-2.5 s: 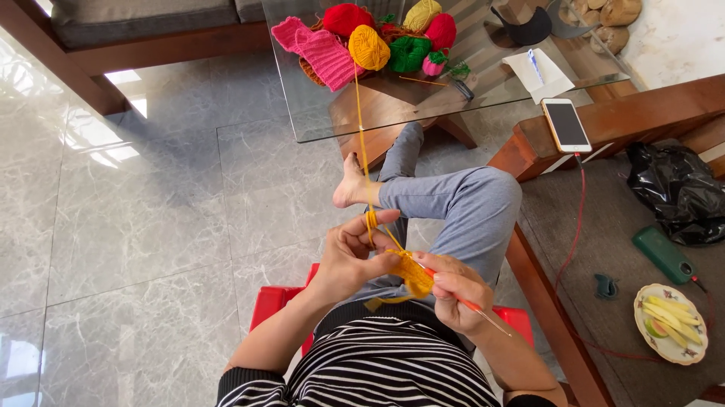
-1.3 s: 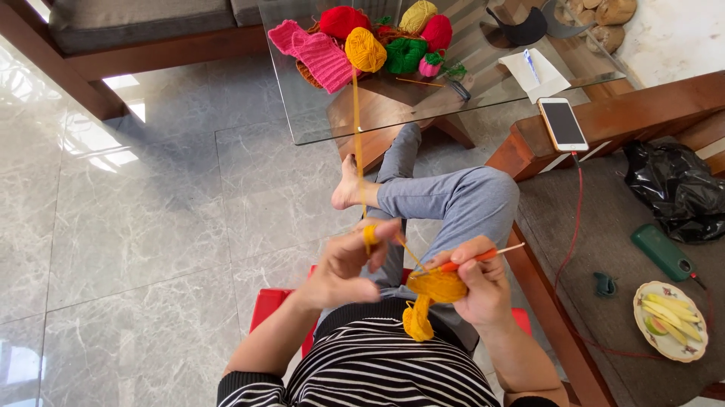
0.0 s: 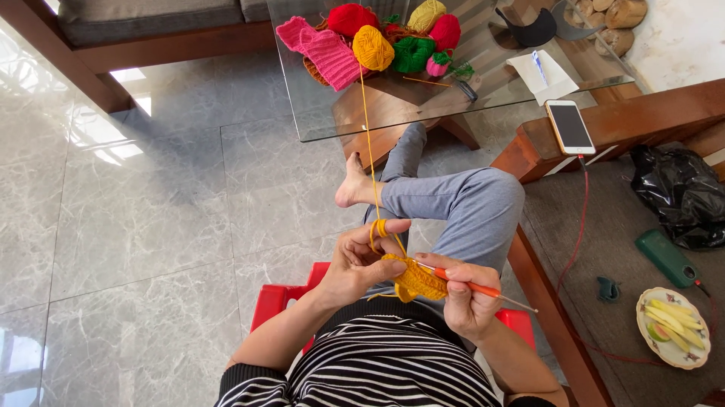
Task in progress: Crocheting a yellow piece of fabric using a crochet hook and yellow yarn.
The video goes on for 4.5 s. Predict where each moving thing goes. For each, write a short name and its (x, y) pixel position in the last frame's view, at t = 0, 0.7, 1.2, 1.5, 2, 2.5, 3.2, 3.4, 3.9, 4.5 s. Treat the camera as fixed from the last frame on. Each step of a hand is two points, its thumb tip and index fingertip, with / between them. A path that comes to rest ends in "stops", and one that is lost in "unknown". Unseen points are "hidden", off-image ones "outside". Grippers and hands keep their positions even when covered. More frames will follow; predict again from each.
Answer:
orange-handled crochet hook: (470, 286) (470, 257) (458, 282) (431, 286) (456, 297) (468, 303) (459, 308) (454, 309) (469, 281) (473, 253)
yellow crocheted piece: (417, 279) (422, 290) (412, 279) (409, 270) (399, 275) (384, 289) (401, 274) (390, 278) (386, 286) (439, 294)
left hand: (405, 270)/(405, 222) (406, 274)/(413, 235) (418, 274)/(410, 219) (412, 269)/(408, 219) (404, 264)/(408, 218) (397, 278)/(411, 247) (406, 265)/(408, 229) (395, 261)/(399, 236) (394, 279)/(400, 257) (411, 267)/(408, 253)
right hand: (458, 284)/(454, 274) (473, 258)/(464, 256) (440, 276)/(436, 271) (420, 283)/(422, 278) (441, 292)/(436, 288) (454, 301)/(445, 296) (442, 303)/(440, 296) (442, 305)/(436, 300) (464, 286)/(454, 281) (469, 253)/(457, 255)

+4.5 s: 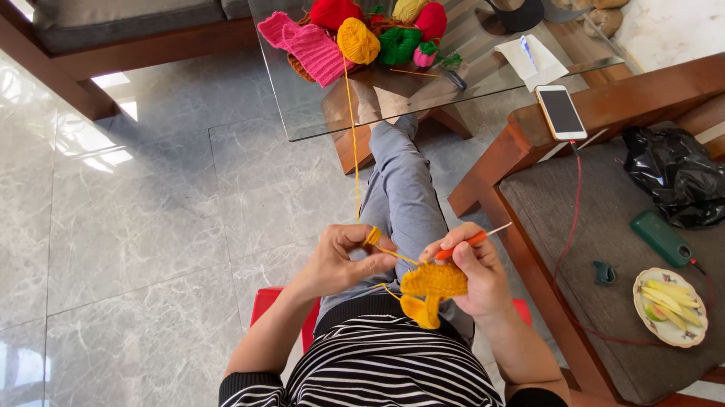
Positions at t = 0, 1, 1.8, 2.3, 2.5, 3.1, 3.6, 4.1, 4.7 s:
orange-handled crochet hook: (464, 244) (468, 276) (442, 282) (462, 246) (468, 251) (421, 290) (452, 296) (463, 264) (454, 259)
yellow crocheted piece: (432, 287) (449, 319) (410, 267) (421, 280) (422, 280) (425, 256) (409, 273) (419, 285) (421, 287)
left hand: (402, 262)/(398, 248) (374, 297)/(349, 299) (413, 277)/(401, 212) (408, 273)/(405, 221) (407, 272)/(404, 222) (395, 242)/(390, 226) (391, 256)/(395, 224) (407, 274)/(397, 249) (420, 280)/(383, 190)
right hand: (460, 244)/(449, 247) (469, 279)/(455, 282) (427, 283)/(421, 280) (472, 245)/(462, 244) (469, 249)/(461, 248) (406, 276)/(408, 274) (431, 293)/(435, 283) (454, 265)/(450, 262) (442, 261)/(436, 257)

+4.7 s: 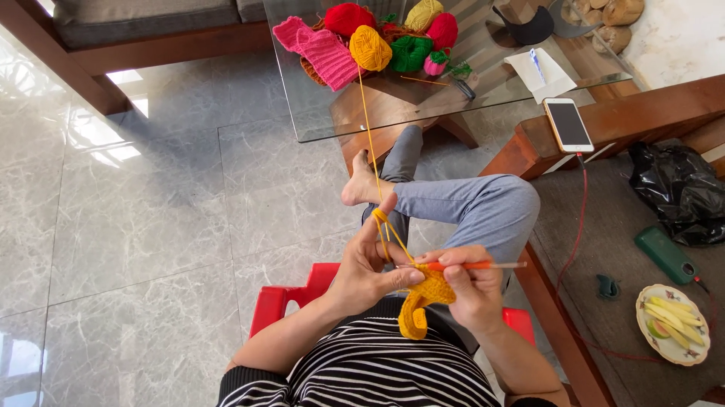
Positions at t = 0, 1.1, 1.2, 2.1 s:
orange-handled crochet hook: (462, 266) (475, 287) (474, 284) (451, 285)
yellow crocheted piece: (428, 292) (420, 283) (420, 289) (413, 287)
left hand: (428, 285)/(394, 194) (400, 269)/(398, 199) (400, 272)/(404, 209) (409, 273)/(402, 212)
right hand: (450, 267)/(444, 263) (456, 285)/(448, 279) (459, 284)/(450, 276) (435, 283)/(433, 276)

